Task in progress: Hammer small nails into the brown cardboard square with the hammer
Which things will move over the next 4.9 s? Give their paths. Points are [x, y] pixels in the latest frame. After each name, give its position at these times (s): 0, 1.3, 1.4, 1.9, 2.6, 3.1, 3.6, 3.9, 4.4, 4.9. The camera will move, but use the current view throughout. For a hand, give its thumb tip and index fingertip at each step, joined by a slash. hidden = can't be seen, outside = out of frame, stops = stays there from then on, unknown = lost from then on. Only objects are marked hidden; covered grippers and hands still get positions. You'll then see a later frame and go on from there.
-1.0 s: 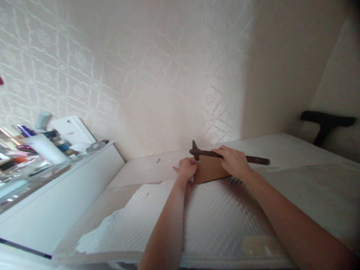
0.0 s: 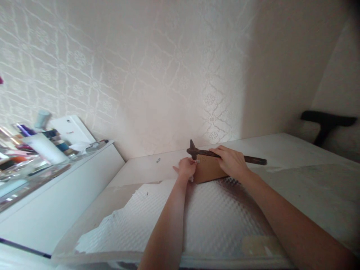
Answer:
hammer with dark wooden handle: [223, 155] [254, 165] stops
left hand: [195, 162]/[196, 164] [190, 173]/[180, 164] [186, 175]/[178, 166] [168, 183]/[165, 178] [168, 185]/[166, 179] [152, 169]/[157, 166] [156, 159]/[158, 160] [161, 159]/[159, 160] stops
right hand: [220, 157]/[209, 151] [242, 152]/[242, 146] [246, 155]/[244, 147] unknown

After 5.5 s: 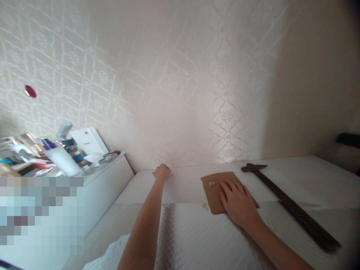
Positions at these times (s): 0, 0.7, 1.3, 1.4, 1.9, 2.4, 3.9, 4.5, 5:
hammer with dark wooden handle: [285, 199] [285, 199] [285, 199] [285, 199] [285, 199] [285, 199] [255, 185] [252, 185] [252, 187]
brown cardboard square: [227, 192] [223, 192] [218, 200] [219, 201] [219, 201] [218, 200] [223, 200] stops
small metal nail: hidden [208, 176] [212, 183] [212, 184] [211, 186] stops
left hand: [167, 170]/[168, 169] [210, 175]/[211, 173] [211, 185]/[214, 183] [211, 186]/[213, 184] [211, 187]/[213, 187] [211, 189]/[214, 188] [206, 184]/[209, 184] stops
right hand: [224, 192]/[222, 184] [221, 193]/[221, 187] [220, 200]/[216, 187] [220, 200]/[216, 188] [219, 199]/[215, 187] [219, 199]/[216, 187] [246, 183]/[235, 173] [246, 185]/[231, 177] [245, 186]/[230, 178]

